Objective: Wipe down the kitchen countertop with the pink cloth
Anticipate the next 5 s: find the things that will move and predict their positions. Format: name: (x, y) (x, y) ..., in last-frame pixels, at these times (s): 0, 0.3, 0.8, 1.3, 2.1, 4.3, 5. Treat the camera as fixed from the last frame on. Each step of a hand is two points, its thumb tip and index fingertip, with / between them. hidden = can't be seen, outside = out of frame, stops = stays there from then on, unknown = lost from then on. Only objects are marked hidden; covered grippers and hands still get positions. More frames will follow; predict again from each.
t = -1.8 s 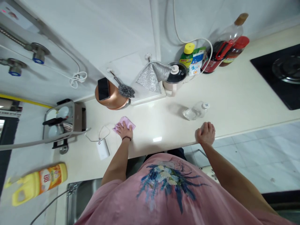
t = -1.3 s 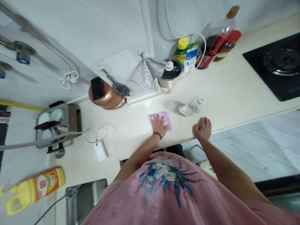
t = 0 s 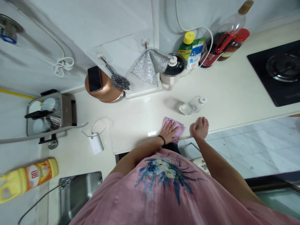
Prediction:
pink cloth: (173, 129) (167, 128) (115, 139) (163, 125) (116, 143) (158, 117) (118, 115)
left hand: (176, 138)/(178, 128) (171, 137)/(172, 126) (121, 137)/(113, 135) (168, 130)/(166, 120) (122, 141)/(113, 140) (163, 121)/(161, 112) (124, 113)/(116, 112)
right hand: (194, 124)/(200, 117) (194, 125)/(200, 117) (194, 124)/(200, 117) (194, 124)/(200, 117) (192, 123)/(206, 115) (199, 122)/(210, 116) (196, 122)/(207, 118)

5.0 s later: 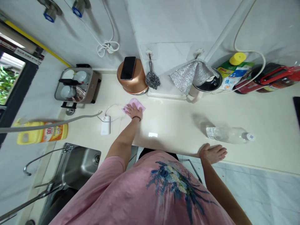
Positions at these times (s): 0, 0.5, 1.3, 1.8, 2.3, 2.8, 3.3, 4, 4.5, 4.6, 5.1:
pink cloth: (134, 108) (168, 113) (157, 111) (190, 129) (140, 120) (163, 133) (177, 108) (194, 110) (177, 139) (165, 134) (126, 129)
left hand: (140, 108)/(133, 104) (173, 119)/(173, 110) (163, 116)/(159, 107) (193, 137)/(196, 127) (146, 124)/(142, 116) (167, 141)/(168, 130) (182, 114)/(180, 105) (199, 118)/(199, 108) (179, 149)/(183, 138) (169, 142)/(171, 131) (132, 132)/(126, 125)

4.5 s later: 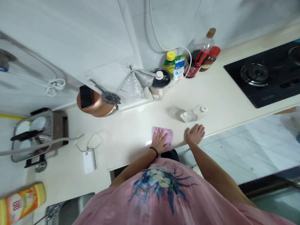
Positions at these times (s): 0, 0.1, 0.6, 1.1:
pink cloth: (163, 137) (151, 137) (112, 153) (164, 137)
left hand: (168, 145)/(167, 134) (157, 143)/(155, 133) (119, 152)/(111, 149) (168, 148)/(170, 136)

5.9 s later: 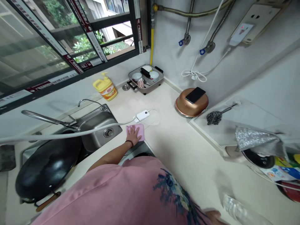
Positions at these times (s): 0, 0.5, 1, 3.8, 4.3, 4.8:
pink cloth: (135, 133) (142, 132) (173, 152) (156, 130) stops
white power bank: (142, 116) (142, 116) (142, 116) (119, 107) stops
left hand: (141, 137)/(138, 129) (148, 135)/(144, 127) (173, 162)/(178, 152) (123, 112)/(116, 110) (121, 125)/(113, 120) (125, 125)/(119, 118)

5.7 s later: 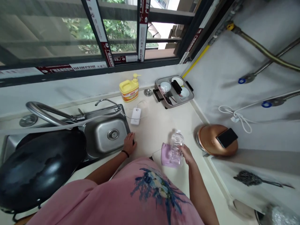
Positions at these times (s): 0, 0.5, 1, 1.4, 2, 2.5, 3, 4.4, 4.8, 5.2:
pink cloth: (169, 156) (169, 156) (169, 156) (179, 135) (180, 131) (156, 124) (183, 121) (153, 124) (155, 111) (157, 109)
clear plastic water bottle: (176, 148) (204, 165) (218, 179) (218, 179) (218, 179) hidden hidden hidden hidden hidden
left hand: (135, 143)/(135, 133) (134, 129)/(126, 124) stops
right hand: (178, 146)/(178, 145) (198, 164)/(209, 166) (176, 166)/(181, 161) (174, 134)/(177, 129) (177, 130)/(177, 126) (153, 126)/(150, 122) (178, 119)/(180, 116) (150, 126)/(148, 121) (150, 110)/(151, 106) (152, 109)/(153, 105)

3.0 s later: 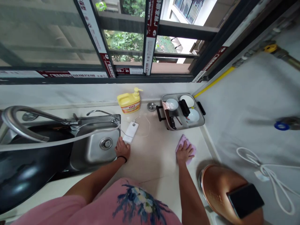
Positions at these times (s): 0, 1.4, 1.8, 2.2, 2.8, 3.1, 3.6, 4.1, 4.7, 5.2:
pink cloth: (186, 149) (149, 145) (155, 129) (158, 128) (184, 151) (170, 150) (173, 153) (160, 159) (167, 144) (151, 138)
right hand: (181, 145)/(184, 142) (145, 146)/(144, 139) (149, 128)/(152, 122) (152, 126)/(155, 121) (178, 148)/(182, 144) (165, 149)/(169, 143) (169, 154)/(171, 148) (153, 158)/(157, 151) (161, 142)/(165, 137) (147, 138)/(148, 132)

